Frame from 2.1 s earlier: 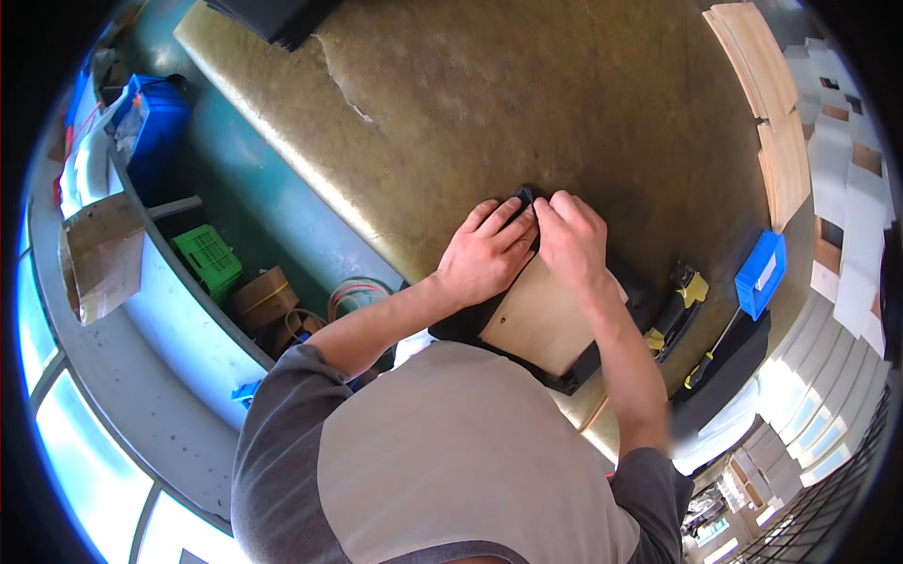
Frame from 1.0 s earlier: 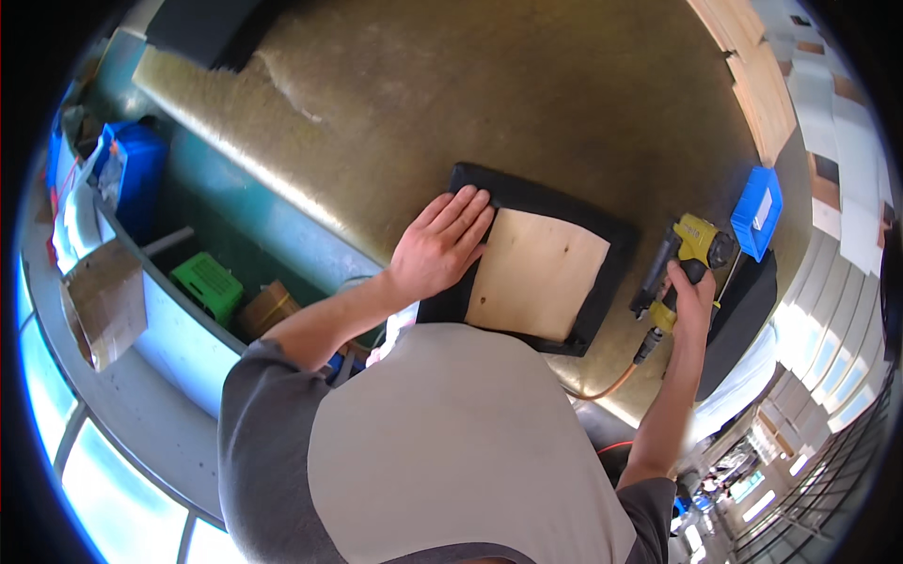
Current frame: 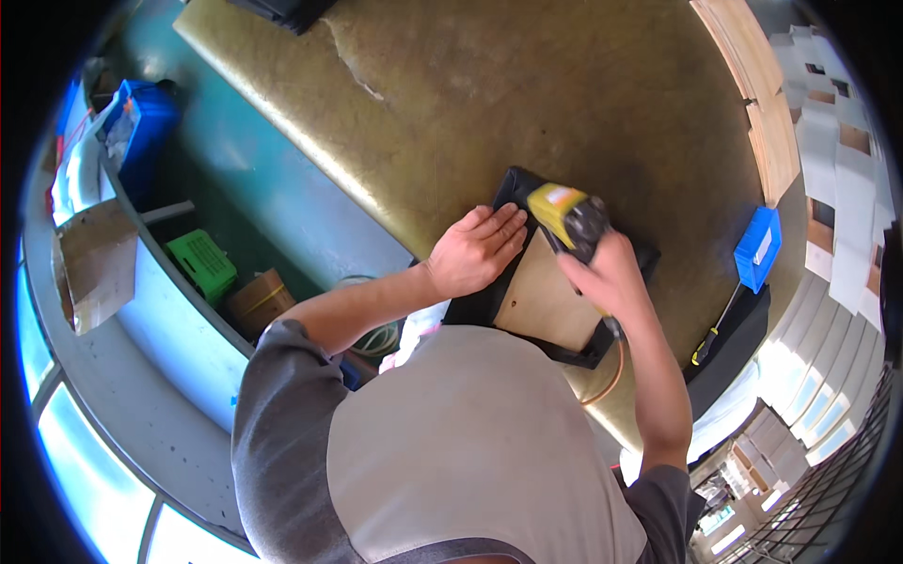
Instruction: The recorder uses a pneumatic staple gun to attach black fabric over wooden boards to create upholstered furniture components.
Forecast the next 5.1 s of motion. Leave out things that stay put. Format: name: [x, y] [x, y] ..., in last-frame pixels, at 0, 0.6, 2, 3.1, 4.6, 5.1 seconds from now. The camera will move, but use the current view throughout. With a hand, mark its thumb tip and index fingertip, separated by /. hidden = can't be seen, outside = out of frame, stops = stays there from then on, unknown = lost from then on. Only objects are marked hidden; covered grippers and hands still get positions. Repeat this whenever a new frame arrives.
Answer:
black fabric-covered wooden panel: [550, 289] [567, 282] [571, 286] outside outside outside
yellow pneumatic staple gun: [571, 226] [617, 307] [639, 265] [657, 344] stops
left hand: [505, 250]/[521, 225] [574, 241]/[592, 228] [524, 284]/[546, 256] [216, 12]/outside outside [623, 309]/[632, 276]
right hand: [568, 261]/[573, 251] [602, 330]/[602, 320] [620, 282]/[618, 278] [621, 316]/[633, 302] [665, 383]/[671, 386] [692, 379]/[690, 382]

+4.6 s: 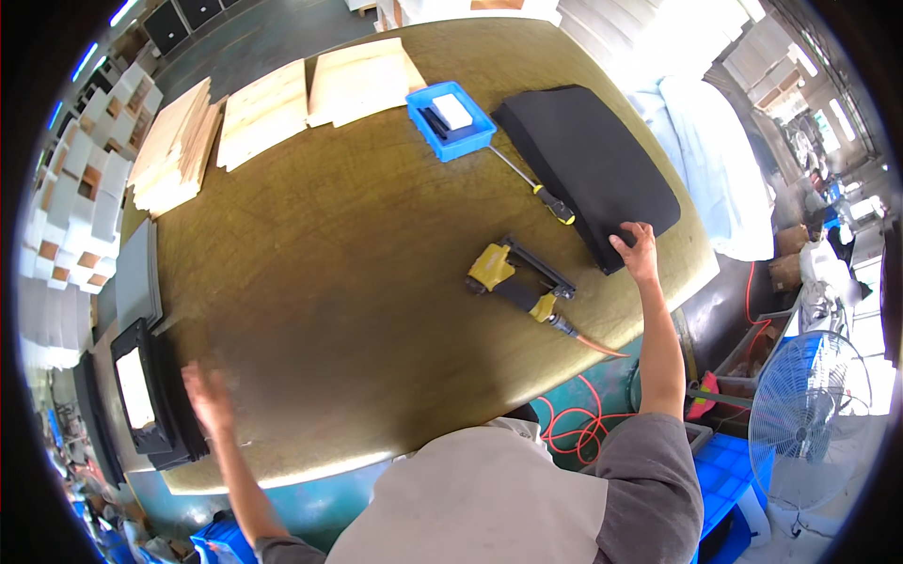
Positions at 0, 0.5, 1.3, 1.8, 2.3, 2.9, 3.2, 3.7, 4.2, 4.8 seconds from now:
black fabric sheet: [593, 162] [594, 164] [366, 312] [382, 305] [374, 299] [369, 306] stops
plywood board: [361, 80] [361, 80] [361, 80] [361, 80] [361, 80] [361, 80] [359, 83] [366, 76] [382, 168] [361, 292]
left hand: [214, 373]/[194, 360] [444, 329]/[429, 302] [332, 407]/[342, 407] [362, 405]/[355, 418] [354, 294]/[332, 271] [500, 354]/[490, 327] [508, 362]/[498, 336] [509, 362]/[499, 336] [509, 347]/[499, 323] [514, 354]/[505, 326]
right hand: [614, 239]/[623, 230] [596, 217]/[601, 220] [436, 385]/[411, 359] [467, 361]/[446, 340] [475, 361]/[455, 336] [434, 137]/[431, 128] [404, 87]/[427, 84] [411, 57]/[419, 66] [496, 168]/[486, 164] [453, 288]/[443, 286]

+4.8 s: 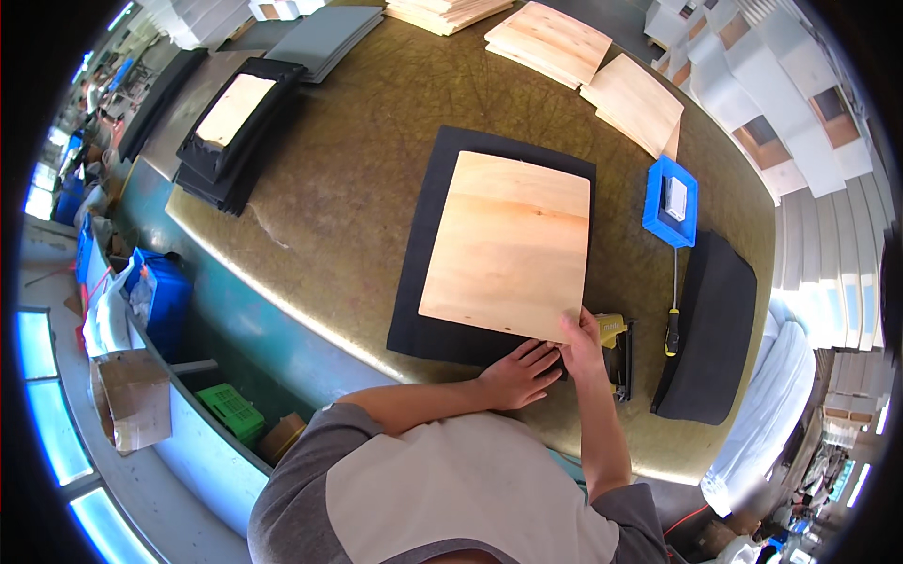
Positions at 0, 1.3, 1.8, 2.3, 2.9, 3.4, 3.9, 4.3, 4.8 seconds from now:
yellow pneumatic staple gun: [614, 350] [614, 350] [614, 350] [633, 341] [597, 228] [597, 236] [505, 185] [550, 201] [593, 241]
black fabric sheet: [420, 240] [413, 245] [416, 247] [419, 250] [423, 242] [413, 326] [424, 344] [420, 345] [414, 337]
left hand: [545, 396]/[560, 372] [546, 277]/[554, 257] [548, 253]/[551, 236] [553, 250]/[549, 235] [557, 251]/[552, 234] [485, 213]/[476, 184] [473, 210]/[471, 195] stops
right hand: [565, 312]/[558, 304] [568, 172]/[572, 163] [569, 229]/[567, 220] [613, 369]/[646, 345] [590, 240]/[589, 242] [594, 250]/[591, 247] [507, 207]/[506, 208] [554, 218]/[552, 218] [589, 255]/[589, 256]

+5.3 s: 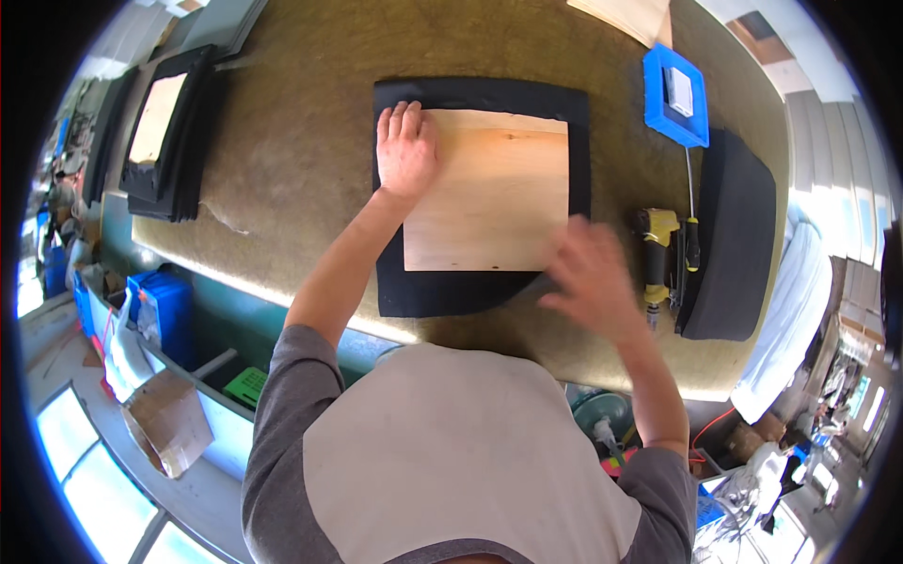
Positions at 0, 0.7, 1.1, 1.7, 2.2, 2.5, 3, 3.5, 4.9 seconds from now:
yellow pneumatic staple gun: [659, 257] [659, 257] [655, 239] [604, 302] [597, 278] [587, 285] [515, 281] [469, 272] [650, 290]
black fabric sheet: [392, 268] [381, 171] [380, 167] [394, 174] [400, 173] [399, 151] [403, 151] [399, 150] [525, 272]
plywood board: [488, 190] [488, 190] [488, 190] [488, 190] [488, 190] [488, 190] [488, 190] [488, 190] [452, 260]
left hand: [436, 133]/[432, 113] [544, 245]/[559, 210] [549, 248]/[560, 212] [560, 236]/[569, 210] [504, 239]/[507, 193] [463, 227]/[472, 191] [458, 220]/[474, 195] [453, 209]/[469, 191] [499, 177]/[505, 159]
right hand: [557, 291]/[557, 248] [563, 258]/[569, 257] [630, 257]/[657, 236] [594, 316]/[595, 316] [584, 295]/[584, 285] [564, 300]/[564, 294] [501, 305]/[509, 300] [478, 299]/[487, 283] [543, 187]/[546, 187]

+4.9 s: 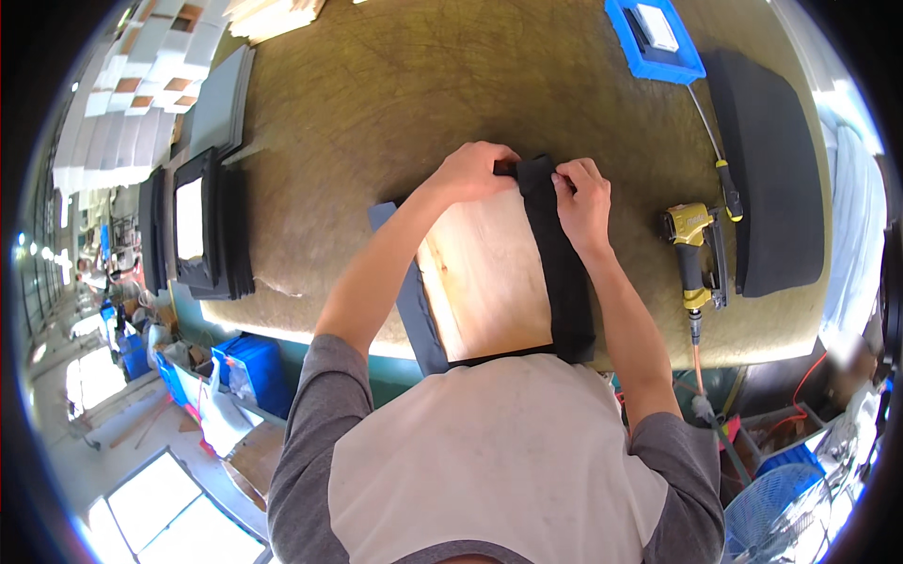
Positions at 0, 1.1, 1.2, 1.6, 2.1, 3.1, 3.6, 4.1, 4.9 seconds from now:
yellow pneumatic staple gun: [694, 254] [692, 235] [694, 236] [599, 222] [629, 195] [520, 201] [520, 201] [615, 178] [437, 249]
black fabric sheet: [562, 268] [565, 276] [567, 277] [573, 286] [578, 266] [451, 333] [449, 340] [483, 217] [461, 343]
plywood board: [484, 275] [490, 297] stops
left hand: [510, 181]/[512, 160] [553, 239]/[554, 209] [555, 240]/[556, 211] [562, 243]/[564, 219] [475, 242]/[465, 219] [424, 252]/[416, 237] [428, 274]/[419, 255] [431, 271]/[425, 247] [439, 274]/[429, 247]
right hand: [556, 177]/[558, 177] [688, 268]/[716, 236] [689, 268]/[710, 238] [607, 246]/[609, 245] [622, 235]/[634, 224] [416, 209]/[412, 205] [434, 252]/[422, 245] [628, 203]/[650, 160] [485, 251]/[485, 252]

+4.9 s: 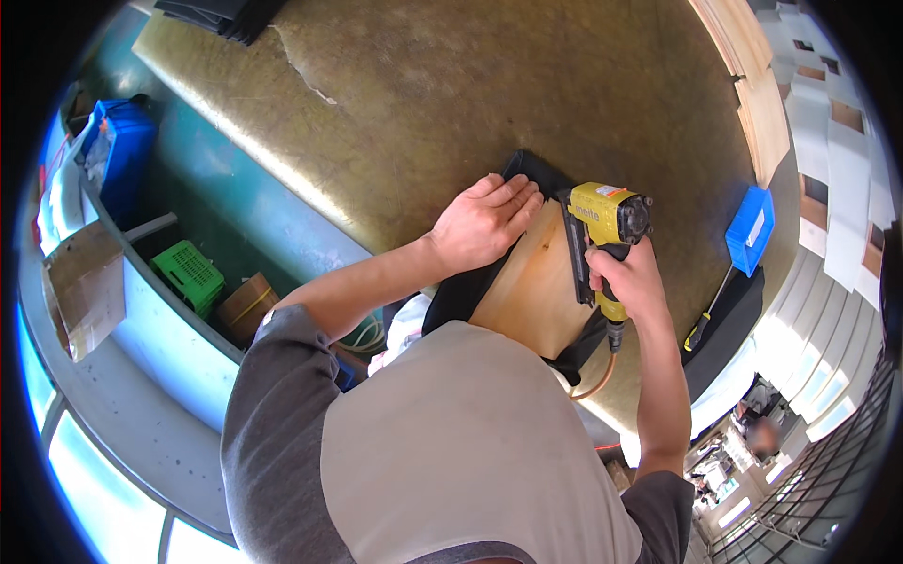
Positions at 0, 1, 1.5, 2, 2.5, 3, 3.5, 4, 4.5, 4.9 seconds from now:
yellow pneumatic staple gun: [602, 237] [632, 301] [612, 304] [643, 283] [618, 245] [701, 296] stops
black fabric sheet: [466, 293] [596, 208] [468, 213] [471, 212] [472, 214] [474, 203] [617, 141] [579, 299] [576, 293] [563, 310]
plywood board: [540, 286] [540, 286] [540, 286] [540, 286] [540, 286] [552, 271] [555, 161] [552, 267] [553, 264] [546, 263]
left hand: [514, 221]/[536, 194] [547, 234]/[573, 210] [568, 236]/[586, 224] [559, 260]/[577, 236] [554, 260]/[569, 239] [513, 285]/[526, 247] [549, 200]/[570, 179] [572, 243]/[596, 234] [612, 217]/[630, 206] [616, 233]/[625, 233]
right hand: [592, 254]/[588, 252] [612, 316]/[613, 312] [599, 322]/[604, 314] [627, 293]/[624, 293] [603, 264]/[603, 266] [648, 261]/[663, 246] [473, 314]/[488, 304] [623, 257]/[630, 255] [633, 250]/[637, 250] [609, 253]/[618, 246]

